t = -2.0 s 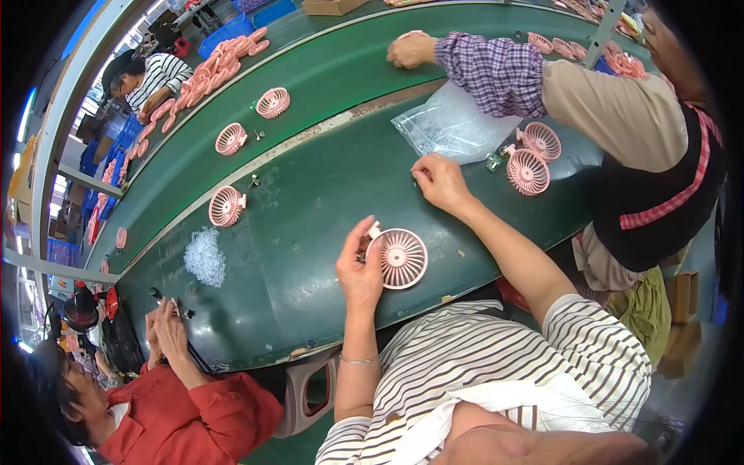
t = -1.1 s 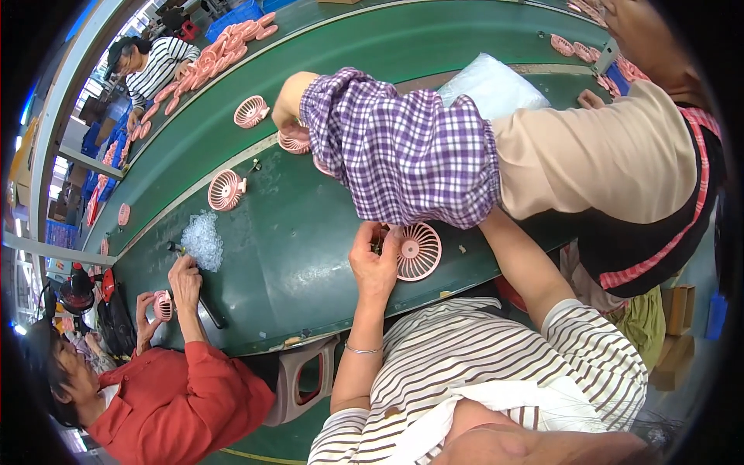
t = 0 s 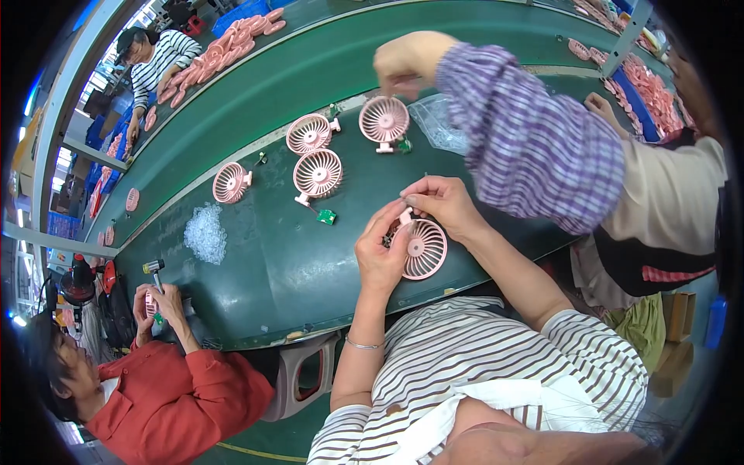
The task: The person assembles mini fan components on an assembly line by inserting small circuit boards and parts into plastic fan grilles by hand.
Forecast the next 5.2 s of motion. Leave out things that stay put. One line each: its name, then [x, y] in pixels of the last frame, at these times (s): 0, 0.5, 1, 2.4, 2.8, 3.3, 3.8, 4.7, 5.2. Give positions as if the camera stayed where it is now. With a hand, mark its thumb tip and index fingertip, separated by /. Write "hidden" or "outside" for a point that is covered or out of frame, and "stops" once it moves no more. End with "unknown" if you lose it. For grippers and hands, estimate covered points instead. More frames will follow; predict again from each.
pink fan grille with circuit board: [420, 249] [422, 245] [425, 260] [463, 181] [506, 197] stops
pink fan grille with circuit board: [384, 120] [384, 120] [384, 120] [384, 120] [407, 138] [371, 223] [407, 248] [428, 284] [420, 284]
left hand: [408, 227]/[403, 203] [412, 222]/[395, 203] [416, 240]/[396, 229] [451, 166]/[434, 150] [380, 151]/[395, 132] [410, 226]/[394, 219] [408, 226]/[413, 212] [418, 261]/[397, 250] [415, 261]/[395, 254]
right hand: [408, 199]/[404, 195] [430, 188]/[426, 181] [422, 215]/[415, 211] [464, 243]/[463, 229] [452, 240]/[456, 232] [441, 243]/[447, 240] [443, 224]/[444, 222] [423, 236]/[419, 238] [423, 255]/[417, 242]

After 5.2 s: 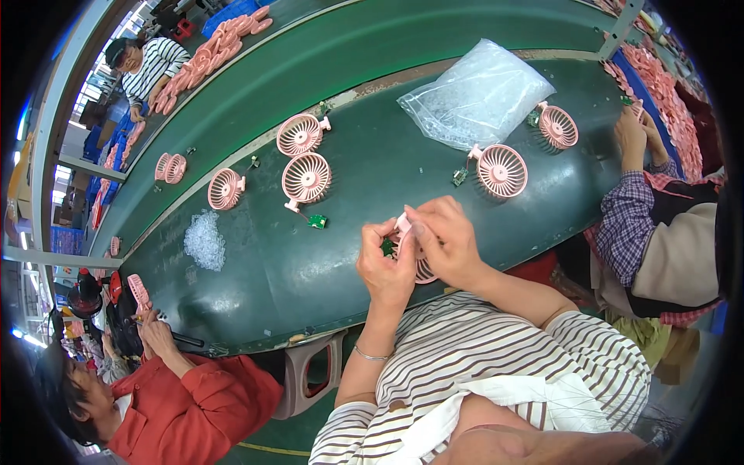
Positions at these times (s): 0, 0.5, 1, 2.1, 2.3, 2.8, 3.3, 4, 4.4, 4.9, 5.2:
pink fan grille with circuit board: [501, 172] [501, 172] [544, 140] [569, 122] stops
pink fan grille with circuit board: [418, 253] [417, 258] [511, 191] [510, 196] [510, 196] [510, 196] [510, 196] [510, 196] [539, 187] [585, 165] [585, 165]
pink fan grille with circuit board: [306, 178] [306, 178] [311, 177] [395, 240] [402, 257] [415, 267] [413, 270] [405, 266] [482, 233] [555, 205] [555, 205]
pink fan grille with circuit board: [299, 135] [299, 135] [299, 135] [299, 135] [299, 135] [299, 135] [299, 135] [299, 135] [305, 142] [361, 193] [394, 242]
left hand: [411, 231]/[391, 225] [403, 233]/[395, 214] [299, 214]/[276, 207] [366, 234]/[354, 214] [378, 240]/[364, 222] [394, 247]/[380, 238] [396, 248]/[385, 241] [394, 245]/[379, 226] [316, 168]/[318, 147] [342, 179]/[331, 175] [371, 227]/[357, 212]
right hand: [417, 222]/[411, 211] [416, 230]/[404, 218] [524, 164]/[534, 173] [424, 176]/[425, 170] [408, 195]/[405, 189] [400, 223]/[397, 217] [400, 228]/[396, 224] [404, 245]/[388, 227] [492, 202]/[488, 193] [550, 170]/[553, 159] [439, 150]/[436, 143]

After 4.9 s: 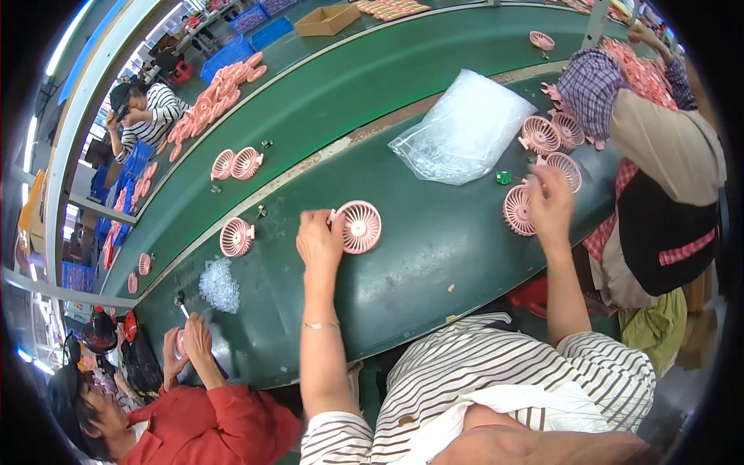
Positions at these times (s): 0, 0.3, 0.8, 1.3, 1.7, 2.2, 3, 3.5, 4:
pink fan grille with circuit board: [357, 227] [390, 275] [440, 290] [439, 295] [434, 291] [433, 296] [441, 278] stops
clear plastic bag of small rings: [465, 130] [459, 127] [480, 126] [463, 125] stops
left hand: [339, 215]/[328, 211] [369, 256]/[356, 243] [427, 267]/[417, 251] [423, 274]/[416, 258] [415, 272]/[408, 257] [412, 278]/[406, 261] [419, 269]/[405, 252] [420, 268]/[405, 253] [421, 271]/[408, 260]
right hand: [528, 182]/[530, 171] [425, 178]/[422, 173] [446, 159]/[441, 155] [415, 204]/[408, 196] [424, 198]/[425, 196] [435, 233]/[427, 225] [436, 224]/[438, 221] [422, 243]/[417, 237] [422, 251]/[415, 247]

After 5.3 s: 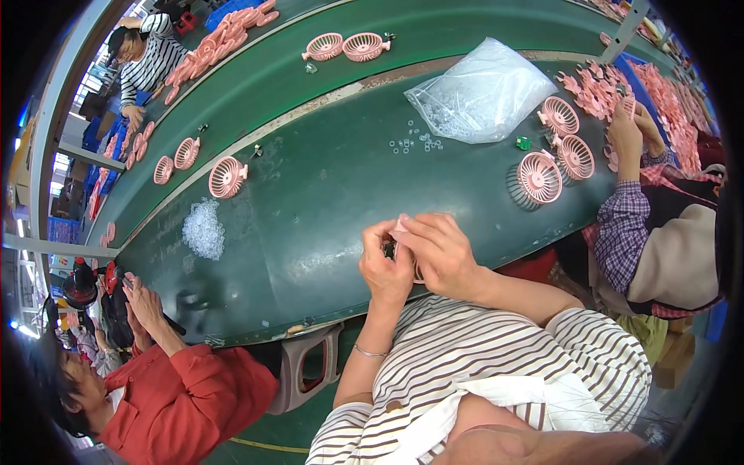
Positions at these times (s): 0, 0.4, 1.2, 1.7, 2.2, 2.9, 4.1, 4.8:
pink fan grille with circuit board: [418, 258] [413, 238] [489, 162] [489, 162] [489, 162] [489, 162] [489, 162] [527, 135]
pink fan grille with circuit board: [227, 177] [227, 177] [218, 175] [385, 202] [402, 219] [423, 237] [418, 233] [443, 188]
left hand: [405, 233]/[389, 220] [387, 219]/[378, 204] [240, 180]/[235, 180] [358, 188]/[354, 168] [384, 197]/[376, 181] [408, 212]/[395, 201] [401, 212]/[384, 204] [409, 173]/[400, 160]
right hand: [420, 243]/[403, 228] [493, 210]/[487, 200] [501, 222]/[502, 216] [475, 221]/[472, 212] [445, 200]/[443, 194] [410, 194]/[404, 185] [412, 211]/[397, 200] [486, 142]/[483, 133]

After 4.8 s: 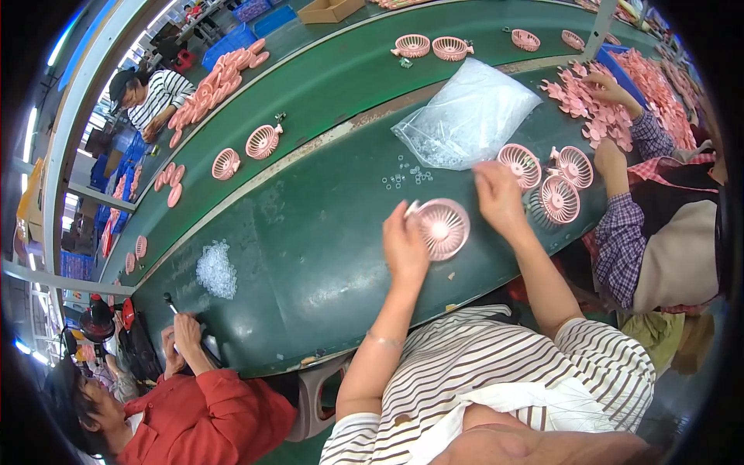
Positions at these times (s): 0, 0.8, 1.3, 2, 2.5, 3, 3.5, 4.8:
pink fan grille with circuit board: [441, 229] [490, 190] stops
pink fan grille with circuit board: [263, 142] [261, 146] [375, 262] [395, 291] [396, 302] [391, 301] [392, 295] [404, 292]
left hand: [410, 216]/[402, 203] [273, 157]/[269, 153] [389, 274]/[381, 261] [389, 263]/[384, 243] [396, 275]/[382, 266] [389, 275]/[378, 268] [389, 273]/[377, 265] [387, 269]/[376, 256]
right hand: [481, 178]/[478, 169] [408, 209]/[404, 201] [404, 188]/[407, 177] [401, 216]/[401, 209] [402, 253]/[396, 245] [400, 259]/[390, 251] [402, 254]/[393, 246] [400, 276]/[385, 258]

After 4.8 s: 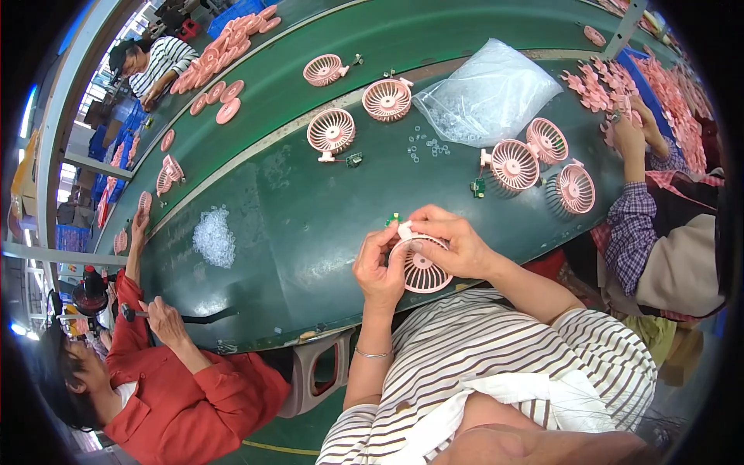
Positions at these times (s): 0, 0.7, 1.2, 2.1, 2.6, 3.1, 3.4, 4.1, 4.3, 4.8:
pink fan grille with circuit board: [514, 165] [531, 150] [543, 139] stops
pink fan grille with circuit board: [423, 263] [500, 199] [516, 199] [516, 199] [516, 199] [516, 199] [516, 199] [516, 199] [516, 199] hidden
pink fan grille with circuit board: [331, 130] [329, 133] [360, 215] [410, 239] [442, 244] [444, 256] [440, 260] [439, 255] [464, 243] [509, 188]
pink fan grille with circuit board: [386, 100] [386, 100] [386, 100] [386, 100] [386, 100] [386, 100] [386, 100] [386, 100] [386, 100] [362, 135]
left hand: [403, 240]/[394, 224] [313, 165]/[317, 148] [349, 187]/[341, 190] [391, 216]/[381, 205] [421, 222]/[412, 204] [422, 232]/[406, 226] [421, 235]/[406, 229] [422, 233]/[413, 218] [441, 224]/[429, 194] [386, 145]/[374, 140]
right hand: [419, 246]/[405, 227] [509, 176]/[512, 168] [469, 156]/[470, 150] [421, 186]/[424, 187] [429, 196]/[423, 188] [427, 211]/[421, 204] [424, 216]/[418, 209] [429, 235]/[417, 221] [455, 215]/[448, 209] [502, 162]/[504, 151]

